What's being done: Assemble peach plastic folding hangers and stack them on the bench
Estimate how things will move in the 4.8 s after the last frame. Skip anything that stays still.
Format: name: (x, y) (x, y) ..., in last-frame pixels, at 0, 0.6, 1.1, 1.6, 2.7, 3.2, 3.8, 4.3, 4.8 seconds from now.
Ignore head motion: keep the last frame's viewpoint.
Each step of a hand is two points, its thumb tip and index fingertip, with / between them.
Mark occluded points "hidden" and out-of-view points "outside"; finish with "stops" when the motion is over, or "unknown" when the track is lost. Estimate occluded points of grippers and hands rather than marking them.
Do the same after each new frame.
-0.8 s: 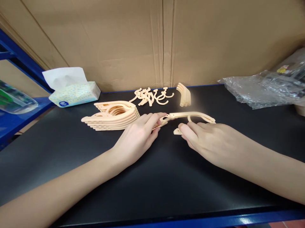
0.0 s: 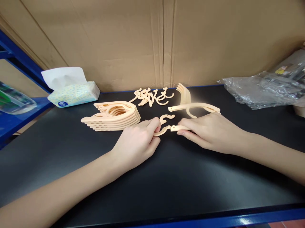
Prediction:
peach folding hanger body: (196, 115) (189, 114) (189, 115) (187, 120) (187, 126) (188, 125) stops
small peach hanger clip: (163, 131) (165, 130) (168, 132) (164, 139) (163, 145) (161, 146) (162, 147) (160, 144) hidden
left hand: (152, 135)/(156, 135) (166, 133)/(159, 142) (167, 132)/(160, 145) (170, 144)/(157, 147) (168, 147)/(154, 148) (167, 147)/(154, 149) (166, 147)/(155, 150) (166, 144)/(163, 146) (167, 146)/(163, 147)
right hand: (180, 131)/(183, 131) (178, 136)/(183, 136) (177, 136)/(180, 136) (177, 139)/(178, 138) (175, 145)/(182, 148) (175, 145)/(185, 147) (175, 145)/(187, 147) (178, 144)/(180, 138) (186, 110)/(185, 116)

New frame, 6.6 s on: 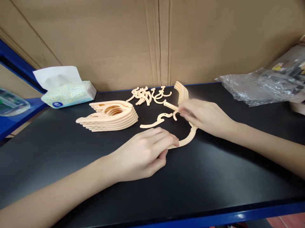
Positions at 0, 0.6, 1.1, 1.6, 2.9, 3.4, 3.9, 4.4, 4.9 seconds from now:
peach folding hanger body: (183, 125) (182, 139) (176, 143) (163, 143) (165, 138) (162, 139) (163, 133) (163, 131) (162, 130)
small peach hanger clip: (172, 135) (169, 135) (167, 130) (168, 132) hidden (167, 124) (166, 122) stops
small peach hanger clip: (158, 120) (158, 120) (158, 120) (158, 120) (191, 123) (195, 128) (188, 122) (194, 126) (186, 122)
left hand: (165, 150)/(178, 149) (162, 134)/(165, 134) (167, 140)/(167, 130) (158, 136)/(164, 130) (174, 146)/(175, 137) (170, 150)/(170, 144) (169, 142)/(165, 144) (168, 138)/(161, 144) (168, 137)/(161, 142)
right hand: (183, 112)/(182, 115) (181, 129)/(175, 125) (179, 135)/(177, 135) (178, 125)/(179, 129) (197, 127)/(208, 131) (192, 131)/(198, 132) (187, 126)/(194, 126) (185, 127)/(186, 126) (181, 128)/(192, 131)

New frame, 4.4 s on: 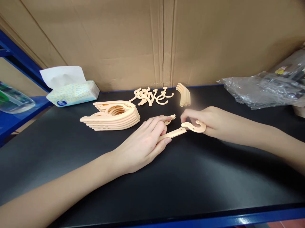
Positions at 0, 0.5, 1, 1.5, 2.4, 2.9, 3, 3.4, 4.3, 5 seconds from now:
small peach hanger clip: (196, 127) (189, 123) (192, 123) (191, 123) (191, 126) (191, 126) (191, 127) (191, 127) (194, 131) (193, 128)
left hand: (170, 138)/(163, 144) (170, 138)/(163, 143) (169, 135)/(163, 140) (168, 137)/(168, 137) (168, 139)/(166, 143) (168, 139)/(170, 140) (168, 139)/(170, 142) (168, 139)/(170, 142) (168, 142)/(170, 144) (167, 141)/(166, 144)
right hand: (187, 128)/(188, 127) (183, 130)/(194, 132) (184, 135)/(196, 135) (181, 131)/(200, 133) (182, 132)/(197, 133) (182, 133)/(196, 135) (182, 134)/(195, 136) (183, 133)/(196, 136) (184, 137)/(199, 137) (181, 135)/(201, 136)

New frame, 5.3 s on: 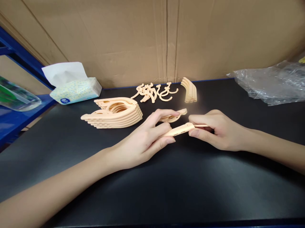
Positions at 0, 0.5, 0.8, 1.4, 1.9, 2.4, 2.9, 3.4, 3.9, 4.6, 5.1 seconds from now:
peach folding hanger body: (172, 129) (171, 127) (171, 129) (172, 130) (171, 130) (172, 133) (169, 135) (157, 133) (154, 137) (154, 136) (163, 135)
small peach hanger clip: (171, 118) (170, 118) (170, 120) (171, 122) (171, 122) (172, 124) (172, 125) hidden hidden hidden (166, 124)
small peach hanger clip: (201, 126) (198, 123) (199, 126) (199, 130) (198, 131) (198, 135) (198, 136) (191, 146) (189, 151) (190, 145) (199, 133)
left hand: (172, 140)/(169, 144) (172, 139)/(168, 144) (173, 140)/(170, 144) (172, 141)/(174, 143) (173, 141)/(171, 144) (172, 143)/(178, 141) (172, 145)/(172, 146) (181, 149)/(177, 149) (179, 154)/(177, 158) (184, 149)/(175, 152) (177, 147)/(172, 147)
right hand: (187, 133)/(209, 134) (185, 129)/(206, 131) (188, 131)/(206, 135) (190, 135)/(205, 133) (189, 133)/(203, 135) (189, 135)/(202, 133) (188, 137)/(201, 137) (185, 148)/(196, 146) (183, 155)/(192, 149) (185, 148)/(195, 148) (187, 140)/(207, 141)

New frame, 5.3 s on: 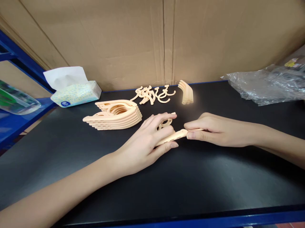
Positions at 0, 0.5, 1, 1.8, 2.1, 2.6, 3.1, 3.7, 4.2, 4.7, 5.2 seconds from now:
peach folding hanger body: (163, 133) (163, 133) (162, 133) (164, 135) (164, 135) (165, 137) (162, 141) (161, 138) (163, 139) (166, 138) (170, 136)
small peach hanger clip: (166, 124) (167, 124) (167, 124) (169, 127) (169, 127) (169, 126) (165, 120) (162, 118) (161, 117) (164, 120) (166, 120)
small peach hanger clip: (194, 130) (194, 128) (192, 130) (193, 133) (193, 135) (195, 141) (187, 141) (181, 135) (186, 153) (182, 139) (178, 127)
left hand: (176, 143)/(171, 145) (177, 144)/(171, 146) (176, 143)/(169, 145) (175, 144)/(173, 144) (174, 145)/(173, 146) (176, 146)/(175, 143) (164, 133)/(172, 126) (167, 130)/(167, 122) (158, 128)/(168, 119) (155, 129)/(167, 121) (158, 125)/(171, 126)
right hand: (184, 139)/(204, 139) (184, 139)/(203, 137) (181, 138)/(199, 138) (183, 138)/(198, 137) (184, 140)/(197, 136) (186, 146)/(200, 140) (193, 151)/(192, 155) (181, 153)/(183, 141) (191, 158)/(185, 163) (193, 147)/(182, 153) (192, 122)/(181, 128)

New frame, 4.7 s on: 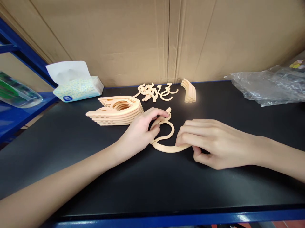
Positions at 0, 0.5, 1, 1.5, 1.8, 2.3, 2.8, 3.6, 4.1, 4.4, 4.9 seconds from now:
peach folding hanger body: (168, 135) (172, 133) (183, 137) (179, 136) (180, 136) (159, 120) (115, 99) stops
small peach hanger clip: (166, 117) (169, 116) (170, 128) (169, 141) (171, 140) (139, 125) (99, 103) stops
small peach hanger clip: (184, 136) (180, 124) (181, 122) (168, 128) (154, 120) (129, 107) (104, 94) (107, 97) stops
left hand: (157, 126)/(169, 118) (160, 122)/(174, 123) (165, 136)/(179, 117) (183, 162)/(176, 114) (190, 168)/(183, 119) (155, 139)/(166, 99) (116, 108)/(119, 84) (118, 112)/(120, 88) (117, 111)/(120, 87) (118, 111)/(120, 85) (121, 112)/(120, 79)
right hand: (195, 144)/(184, 150) (194, 120)/(183, 125) (189, 119)/(186, 124) (188, 109)/(181, 114) (189, 105)/(185, 112) (188, 108)/(185, 115) (185, 110)/(184, 118) (185, 113)/(183, 119) stops

